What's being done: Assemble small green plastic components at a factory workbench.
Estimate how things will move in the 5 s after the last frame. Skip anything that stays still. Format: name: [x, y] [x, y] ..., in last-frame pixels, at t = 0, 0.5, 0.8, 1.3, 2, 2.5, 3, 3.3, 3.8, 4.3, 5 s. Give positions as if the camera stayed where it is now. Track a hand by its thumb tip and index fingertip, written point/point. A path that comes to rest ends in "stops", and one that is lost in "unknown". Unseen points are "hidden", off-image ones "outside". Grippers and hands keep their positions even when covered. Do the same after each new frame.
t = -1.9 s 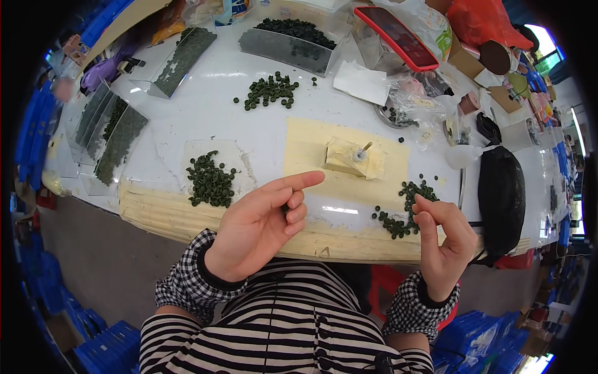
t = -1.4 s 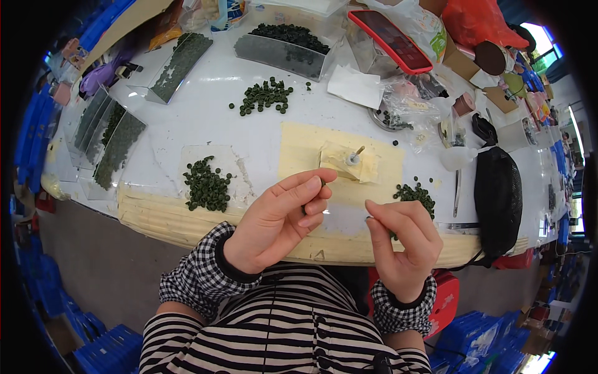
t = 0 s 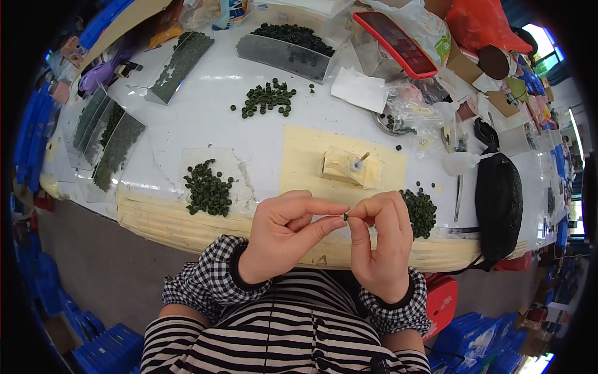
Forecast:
small green plastic cap: [346, 217] [330, 194] [327, 189] [329, 192] [333, 197] [331, 197] [329, 195] [330, 197] [333, 203] [336, 212] [337, 208]
small green plastic disc: hidden hidden hidden hidden hidden hidden hidden [374, 216] [361, 207] [346, 209] [341, 207]
needle applicator with wooden handle: [363, 158] [363, 158] [363, 157] [401, 164] [355, 188] [379, 162] [365, 160] stops
left hand: [336, 225]/[343, 208] [325, 201]/[330, 188] [322, 196]/[327, 184] [324, 198]/[330, 184] [327, 204]/[332, 187] [325, 204]/[331, 188] [322, 205]/[327, 191] [326, 204]/[330, 189] [327, 211]/[331, 193] [328, 220]/[333, 201] [329, 217]/[331, 199]
right hand: [352, 218]/[358, 214] [383, 181]/[386, 171] [370, 159]/[375, 149] [415, 164]/[420, 163] [366, 177]/[366, 177] [396, 156]/[397, 159] [388, 211]/[394, 202] [378, 228]/[381, 223] [356, 217]/[361, 208] [345, 219]/[347, 206] [343, 215]/[349, 206]

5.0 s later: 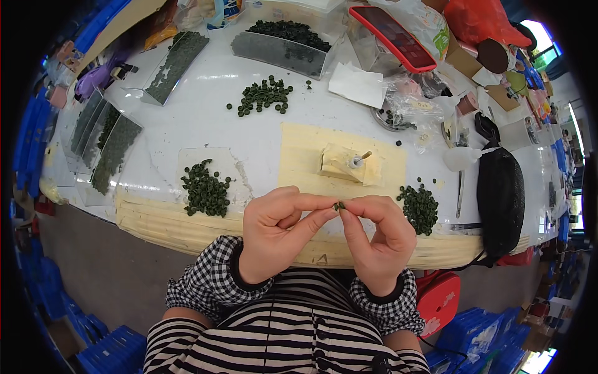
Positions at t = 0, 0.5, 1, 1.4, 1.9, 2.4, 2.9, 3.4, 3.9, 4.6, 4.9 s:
left hand: [329, 216]/[330, 197] [328, 214]/[331, 198] [328, 215]/[335, 197] [329, 217]/[341, 199] [331, 218]/[338, 199] [330, 218]/[337, 202] [331, 221]/[338, 205] stops
right hand: [343, 213]/[349, 204] [343, 218]/[344, 204] [344, 223]/[345, 204] stops

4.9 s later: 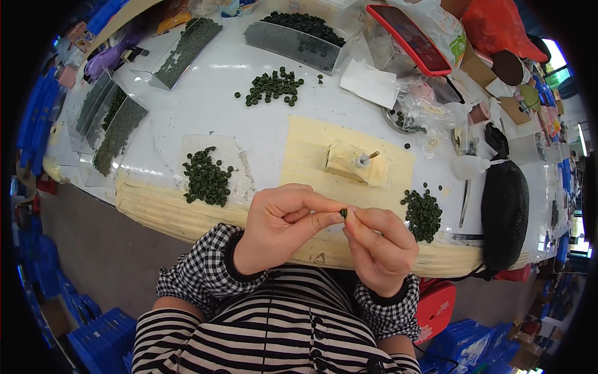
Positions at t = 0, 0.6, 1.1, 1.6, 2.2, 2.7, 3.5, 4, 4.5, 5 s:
small green plastic cap: [342, 213] [344, 207] [343, 209] [344, 210] [343, 212] [346, 212] [351, 204] [354, 201] stops
small green plastic disc: [345, 213] [348, 207] [346, 209] [347, 210] [346, 212] [349, 212] [354, 204] [356, 201] [356, 200] [352, 198]
left hand: [333, 220]/[341, 207] [333, 216]/[341, 200] [334, 216]/[339, 200] [333, 219]/[340, 202] [333, 219]/[342, 204] [334, 219]/[341, 207] [322, 224]/[352, 195] stops
right hand: [346, 226]/[344, 212] [349, 222]/[350, 204] [348, 225]/[349, 207] [347, 225]/[348, 208] [344, 227]/[344, 213] [349, 228]/[352, 209] [348, 224]/[351, 204] [352, 219]/[357, 201] [351, 218]/[356, 200] [354, 219]/[351, 200]

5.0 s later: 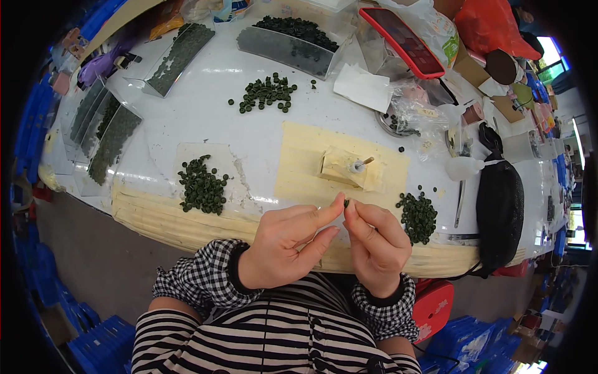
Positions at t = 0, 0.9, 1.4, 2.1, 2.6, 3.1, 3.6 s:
small green plastic cap: [346, 203] [349, 203] [342, 213] [342, 219] [344, 225] [347, 230] [348, 229]
small green plastic disc: [348, 203] [352, 203] [345, 213] [345, 219] [346, 225] [349, 230] [349, 229]
left hand: [329, 232]/[347, 197] [332, 231]/[348, 195] [327, 225]/[338, 203] [329, 226]/[339, 210] [327, 228]/[341, 215] [330, 233]/[344, 221] [329, 233]/[345, 218]
right hand: [350, 224]/[346, 205] [353, 220]/[354, 203] [350, 225]/[351, 209] [343, 228]/[352, 212] [343, 227]/[355, 219] stops

